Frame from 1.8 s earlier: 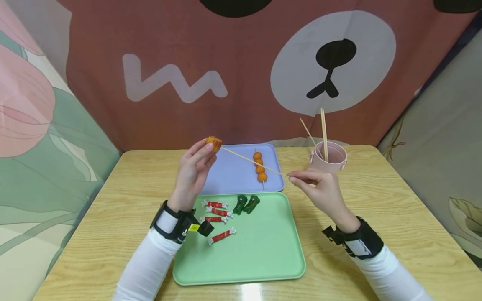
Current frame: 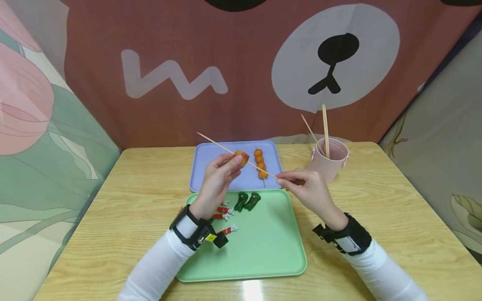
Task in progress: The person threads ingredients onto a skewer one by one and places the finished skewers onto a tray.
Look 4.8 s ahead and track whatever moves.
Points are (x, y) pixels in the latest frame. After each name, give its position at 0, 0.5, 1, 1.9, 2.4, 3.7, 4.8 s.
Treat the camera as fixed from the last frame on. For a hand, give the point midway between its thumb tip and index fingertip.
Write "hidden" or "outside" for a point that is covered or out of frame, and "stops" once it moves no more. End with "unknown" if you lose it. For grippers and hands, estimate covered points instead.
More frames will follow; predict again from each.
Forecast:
thin bamboo skewer: (239, 156) (238, 157) (238, 159) (238, 161) (241, 159) (280, 158) (277, 159)
orange-brown toy meat chunk: (242, 157) (245, 160) (250, 166) (256, 170) (260, 171) (295, 169) (293, 170)
left hand: (240, 158) (245, 162) (251, 167) (256, 172) (259, 171) (241, 209) (238, 207)
right hand: (281, 181) (281, 180) (280, 182) (278, 185) (280, 183) (316, 183) (314, 184)

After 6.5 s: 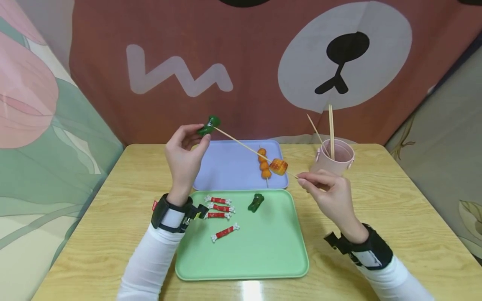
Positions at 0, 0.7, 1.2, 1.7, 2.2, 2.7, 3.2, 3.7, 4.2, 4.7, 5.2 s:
green toy pepper piece: (210, 125) (214, 128) (217, 130) (223, 133) (225, 135) (236, 140) (236, 141) (236, 141) (250, 151) (258, 156) (261, 155)
left hand: (207, 131) (213, 134) (216, 136) (222, 139) (226, 141) (236, 146) (235, 147) (235, 148) (249, 158) (256, 163) (259, 162)
right hand: (302, 181) (301, 182) (300, 182) (300, 182) (300, 184) (298, 185) (297, 186) (296, 188) (294, 188) (294, 190) (300, 184)

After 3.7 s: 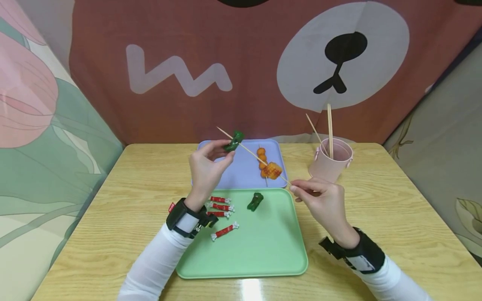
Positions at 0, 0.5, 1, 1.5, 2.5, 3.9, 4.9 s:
thin bamboo skewer: (255, 156) (256, 153) (256, 153) (259, 153) (293, 154) (292, 154) (267, 146)
orange-brown toy meat chunk: (273, 171) (273, 169) (273, 169) (277, 167) (307, 167) (306, 168) (284, 160)
green toy pepper piece: (235, 140) (250, 150) (257, 155) (261, 154) (293, 154) (292, 155) (267, 149)
green toy pepper piece: (255, 201) (255, 201) (255, 201) (255, 201) (257, 200) (258, 199) (232, 145)
left hand: (234, 148) (248, 157) (256, 162) (259, 161) (257, 209) (251, 203) (230, 148)
right hand: (294, 187) (293, 187) (293, 188) (299, 183) (326, 183) (326, 183) (305, 177)

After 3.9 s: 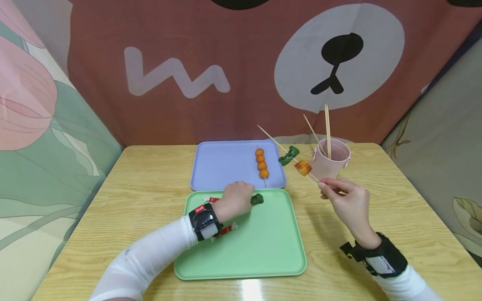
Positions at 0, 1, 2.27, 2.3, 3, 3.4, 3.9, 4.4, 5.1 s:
thin bamboo skewer: (290, 155) (264, 146) (249, 153) (249, 152) (249, 152) (250, 153) stops
orange-brown toy meat chunk: (304, 168) (281, 161) (270, 167) stops
green toy pepper piece: (289, 156) (265, 150) (252, 157) stops
green toy pepper piece: (256, 200) (230, 145) (209, 124) (209, 124) (210, 125) (213, 127) (215, 128) (216, 129) (232, 136)
left hand: (250, 204) (228, 149) (206, 128) (206, 129) (207, 129) (210, 131) (214, 133) (215, 134) (233, 141)
right hand: (323, 183) (303, 177) (292, 182) stops

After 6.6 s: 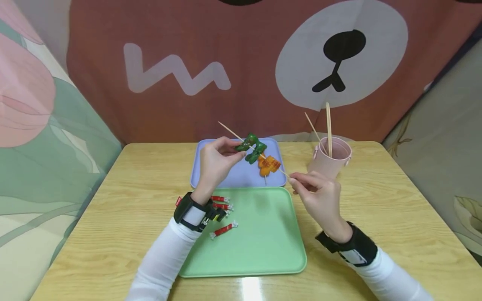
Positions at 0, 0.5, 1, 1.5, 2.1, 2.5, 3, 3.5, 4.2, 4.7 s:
thin bamboo skewer: (255, 149) (253, 150) (251, 155) (249, 154) (247, 163) (241, 165) stops
orange-brown toy meat chunk: (272, 164) (271, 165) (264, 175) (253, 170) (248, 168) (242, 169) stops
green toy pepper piece: (256, 152) (255, 153) (253, 159) (248, 155) (246, 157) (241, 159) stops
green toy pepper piece: (247, 143) (241, 139) (244, 143) (247, 141) (246, 146) (241, 149) stops
left hand: (245, 149) (240, 146) (242, 146) (222, 146) (186, 159) (172, 161) (173, 161) (175, 162) (188, 154) (204, 148)
right hand: (294, 180) (292, 180) (278, 194) (259, 189) (250, 183) (245, 182) (243, 183) (243, 183) (272, 148) (311, 121)

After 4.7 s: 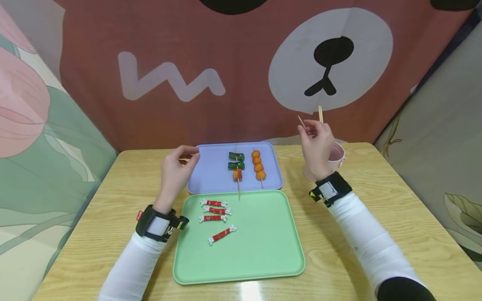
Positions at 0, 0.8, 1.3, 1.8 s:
left hand: (200, 152) (224, 155) (223, 156) (226, 145)
right hand: (304, 123) (300, 117) (300, 116) (304, 109)

